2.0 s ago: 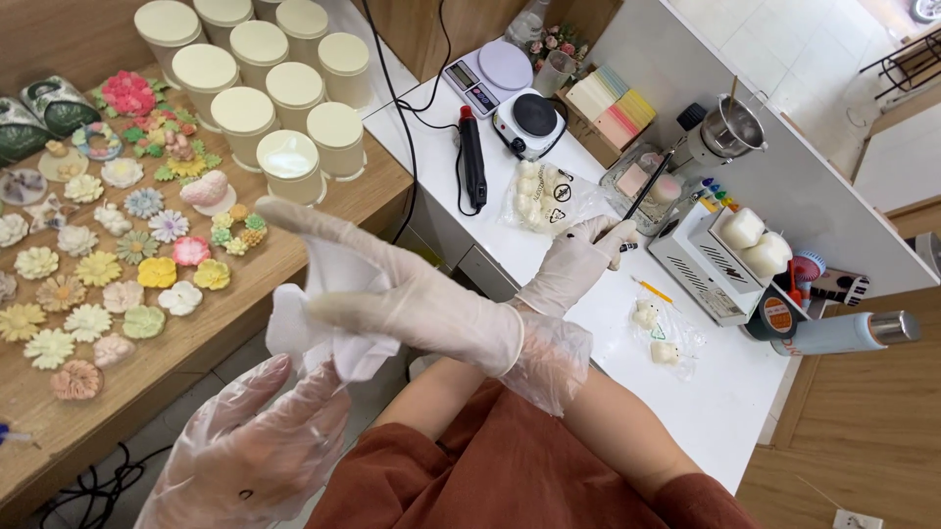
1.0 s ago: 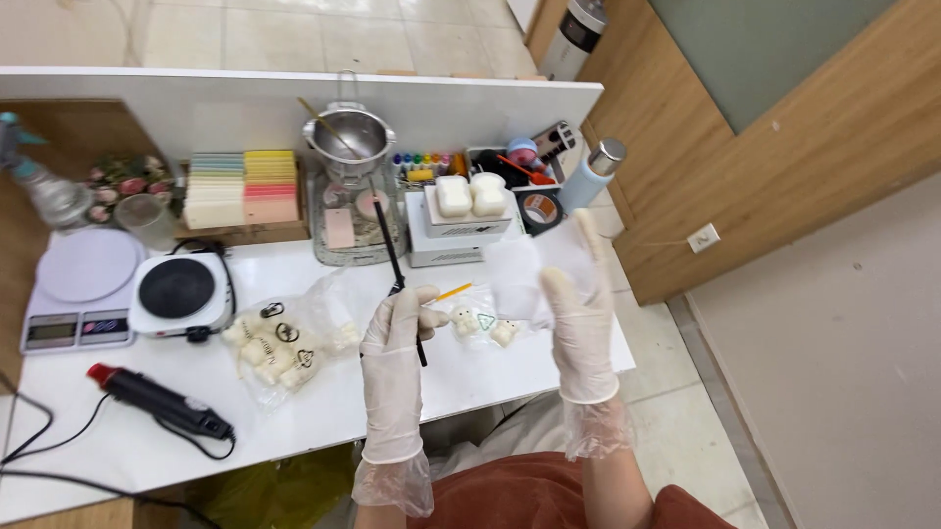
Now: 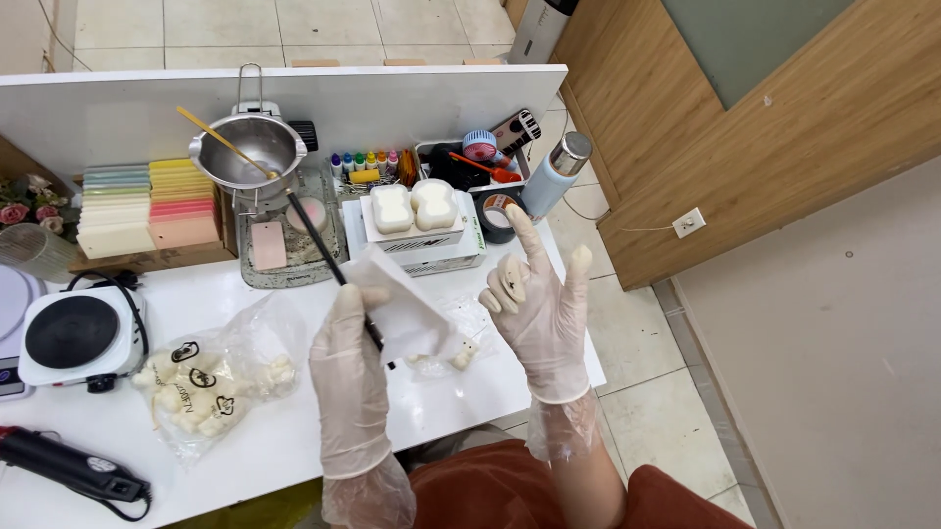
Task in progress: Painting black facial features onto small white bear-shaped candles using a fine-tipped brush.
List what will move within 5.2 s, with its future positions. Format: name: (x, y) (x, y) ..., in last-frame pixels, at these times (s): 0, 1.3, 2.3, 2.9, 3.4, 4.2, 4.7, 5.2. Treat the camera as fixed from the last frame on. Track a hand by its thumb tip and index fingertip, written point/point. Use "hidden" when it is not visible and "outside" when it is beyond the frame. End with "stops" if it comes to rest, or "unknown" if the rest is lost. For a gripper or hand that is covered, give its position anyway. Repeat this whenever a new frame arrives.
white paper tissue: (400, 304) (370, 346) (394, 333) (398, 326) (378, 327) (399, 340) (449, 340) (451, 355)
black fine-tipped paintbrush: (329, 262) (309, 311) (296, 348) (279, 359) (253, 354) (268, 363) (366, 378) (359, 315)
left hand: (353, 294)/(387, 297) (330, 333)/(370, 332) (340, 416)/(353, 318) (397, 355)/(377, 390) (357, 341)/(341, 393) (388, 355)/(367, 400) (442, 373)/(426, 414) (438, 352)/(417, 372)
right hand: (593, 249)/(509, 210) (557, 279)/(495, 239) (493, 314)/(445, 266) (454, 330)/(444, 272) (450, 324)/(445, 279) (473, 314)/(468, 257) (470, 317)/(491, 252) (461, 330)/(442, 293)

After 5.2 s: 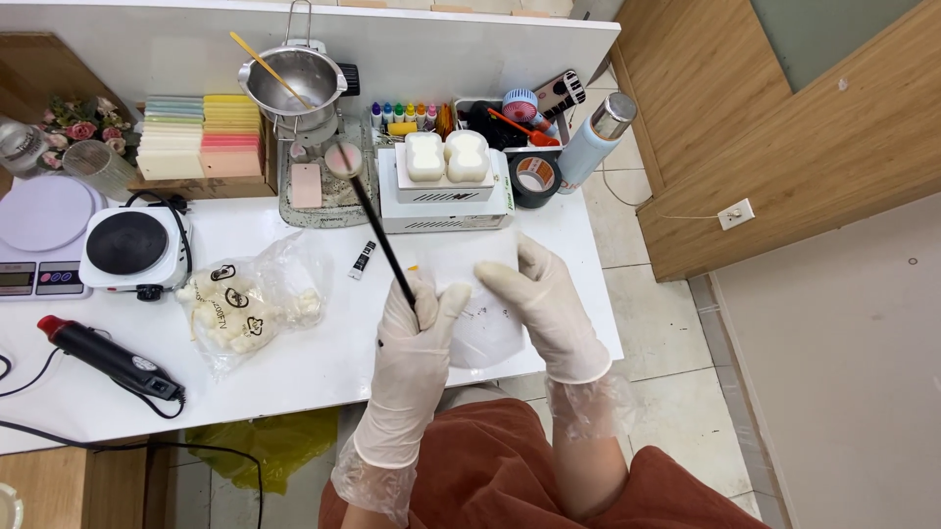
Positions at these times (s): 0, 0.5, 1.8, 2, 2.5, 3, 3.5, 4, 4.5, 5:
white paper tissue: (470, 297) (511, 222) (502, 247) (515, 250) (521, 259) (486, 243) (493, 241) (476, 270) (497, 240) (452, 252)
black fine-tipped paintbrush: (385, 247) (459, 256) (488, 277) (499, 280) (507, 284) (474, 272) (459, 285) (367, 260) (409, 271) (450, 259)
left hand: (458, 292)/(436, 309) (450, 297)/(469, 317) (484, 310)/(481, 327) (491, 314)/(489, 327) (499, 317)/(497, 330) (473, 302)/(485, 325) (442, 300)/(463, 352) (440, 286)/(414, 266) (453, 288)/(438, 290) (445, 282)/(459, 290)
right hand: (483, 272)/(468, 236) (541, 208)/(554, 188) (524, 219)/(517, 217) (540, 218)/(532, 215) (560, 231)/(548, 225) (601, 255)/(507, 215) (542, 219)/(523, 203) (520, 241)/(494, 227) (491, 251)/(514, 206) (480, 248)/(453, 234)

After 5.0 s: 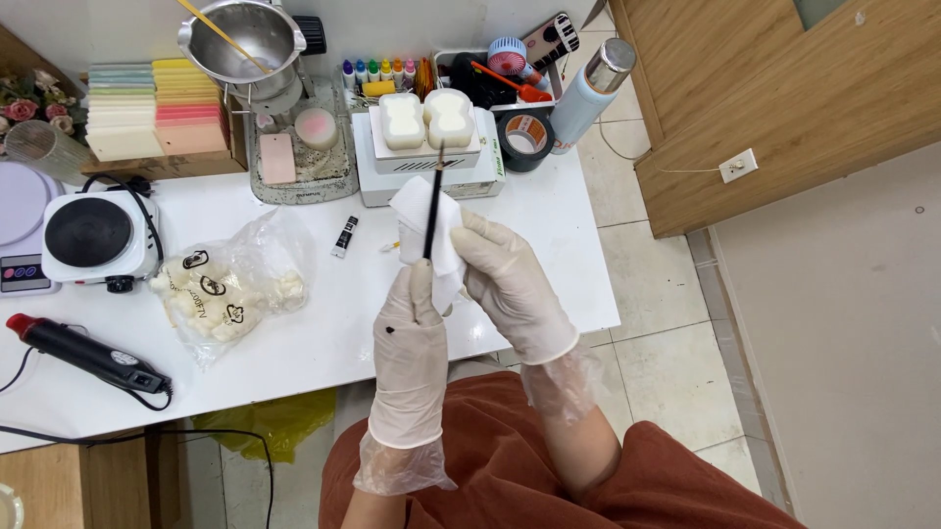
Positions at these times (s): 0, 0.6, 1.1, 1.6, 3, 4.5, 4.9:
white paper tissue: (431, 235) (452, 209) (449, 209) (501, 243) (501, 197) (527, 126) (519, 131)
black fine-tipped paintbrush: (429, 242) (444, 265) (443, 266) (385, 252) (394, 219) (364, 237) (395, 251)
left hand: (424, 269)/(442, 275) (446, 279)/(456, 292) (435, 277)/(450, 324) (377, 272)/(396, 329) (385, 228)/(405, 274) (353, 249)/(380, 294) (384, 260)/(410, 310)
right hand: (460, 231)/(431, 215) (474, 194)/(460, 183) (463, 201)/(444, 199) (522, 235)/(497, 230) (506, 199)/(506, 172) (544, 127)/(542, 117) (536, 126)/(541, 95)

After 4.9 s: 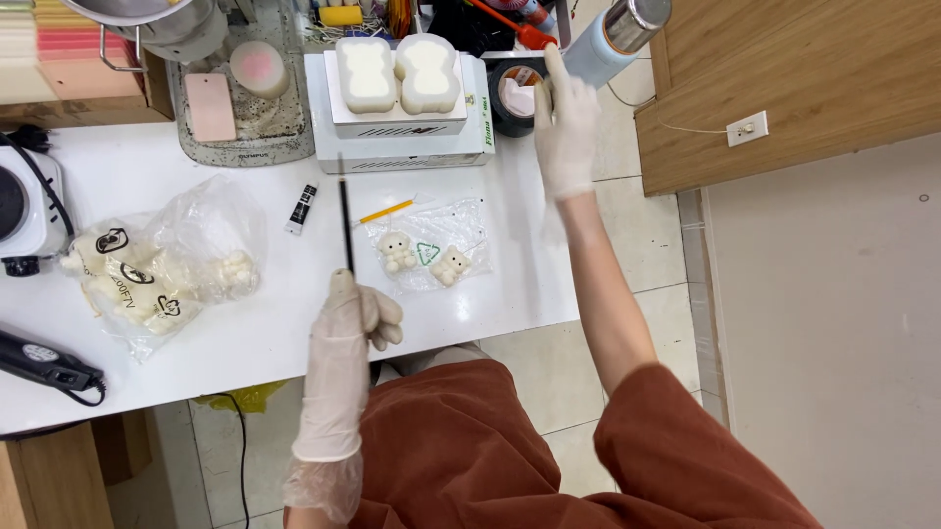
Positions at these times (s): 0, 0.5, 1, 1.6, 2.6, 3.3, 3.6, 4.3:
black fine-tipped paintbrush: (350, 262) (542, 281) (557, 261) (496, 244) (643, 323) (664, 417) (672, 356) (666, 471)
small white bear candle: (450, 266) (450, 266) (450, 266) (450, 266) (494, 323) (441, 467) (423, 488) outside
left hand: (334, 277)/(368, 331) (484, 317)/(475, 310) (453, 278)/(426, 247) (450, 282)/(425, 253) (395, 311)/(474, 242) outside/(487, 355) outside/(460, 369) outside/(507, 404)
right hand: (538, 88)/(549, 49) (514, 266)/(527, 264) (550, 242)/(541, 233) (473, 238)/(486, 217) (531, 325)/(598, 273) (525, 452)/(610, 377) (536, 396)/(623, 299) (444, 474)/(547, 365)

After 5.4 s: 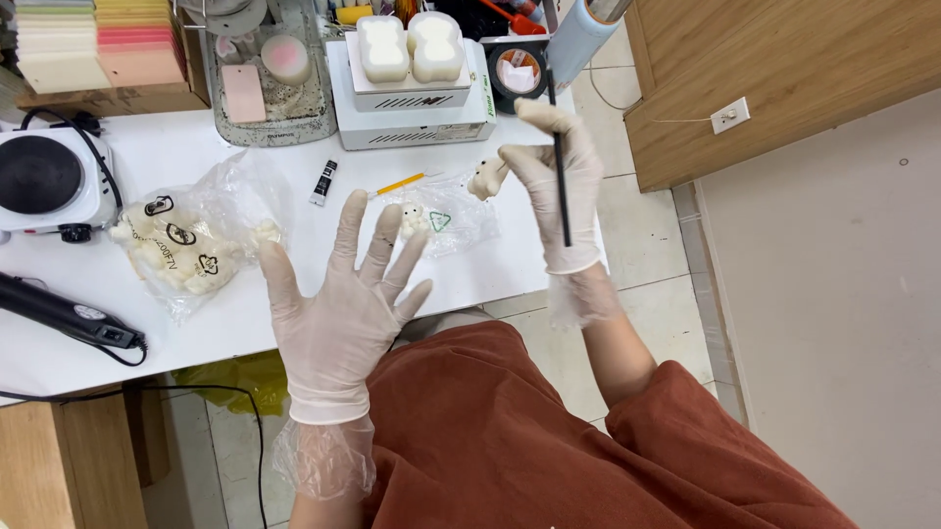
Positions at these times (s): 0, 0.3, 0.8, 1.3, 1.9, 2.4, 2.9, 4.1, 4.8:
black fine-tipped paintbrush: (560, 162) (530, 179) (495, 195) (521, 233) (536, 232) (551, 228) (561, 216) (584, 178) (573, 200)
small white bear candle: (487, 179) (482, 194) (452, 198) (467, 208) stops
left hand: (259, 256)/(358, 200) (250, 251)/(338, 196) (256, 255)/(319, 200) (246, 254)/(307, 199) (249, 252)/(326, 177) (472, 221)/(431, 157) (466, 217)/(431, 159) (356, 208)/(404, 196) (359, 220)/(412, 206)
right hand: (503, 153)/(522, 114) (496, 175)/(510, 150) (469, 181)/(483, 166) (497, 222)/(512, 210) (513, 221)/(527, 207) (530, 216)/(542, 205) (560, 191)/(544, 188) (616, 166)/(561, 132) (585, 191)/(561, 186)

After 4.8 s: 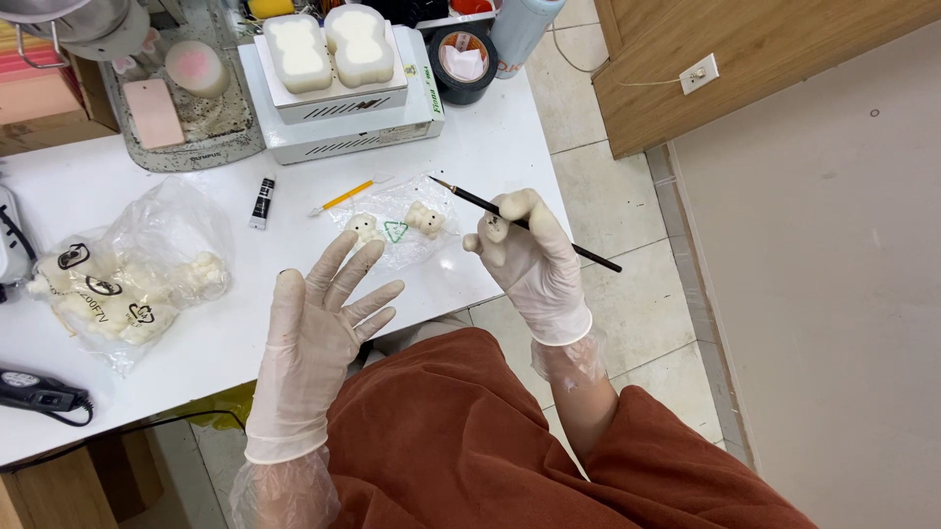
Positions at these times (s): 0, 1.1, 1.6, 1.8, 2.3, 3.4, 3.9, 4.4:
white paper tissue: (462, 62) (462, 62) (462, 62) (462, 62) (470, 56) (399, 130) (329, 264) (338, 245)
black fine-tipped paintbrush: (526, 225) (518, 268) (557, 228) (540, 166) (477, 78) (536, 233) (443, 338) (504, 347)
left hand: (283, 272)/(353, 238) (260, 301)/(335, 256) (254, 297)/(328, 255) (239, 294)/(314, 257) (203, 243)/(300, 194) (194, 217)/(289, 143) (236, 312)/(251, 172) (328, 291)/(196, 200)
right hand: (539, 213)/(511, 211) (499, 256)/(481, 244) (573, 188)/(499, 210) (506, 140)/(522, 144) (464, 57)/(471, 54) (471, 180)/(510, 199) (370, 332)/(401, 353) (415, 332)/(488, 259)

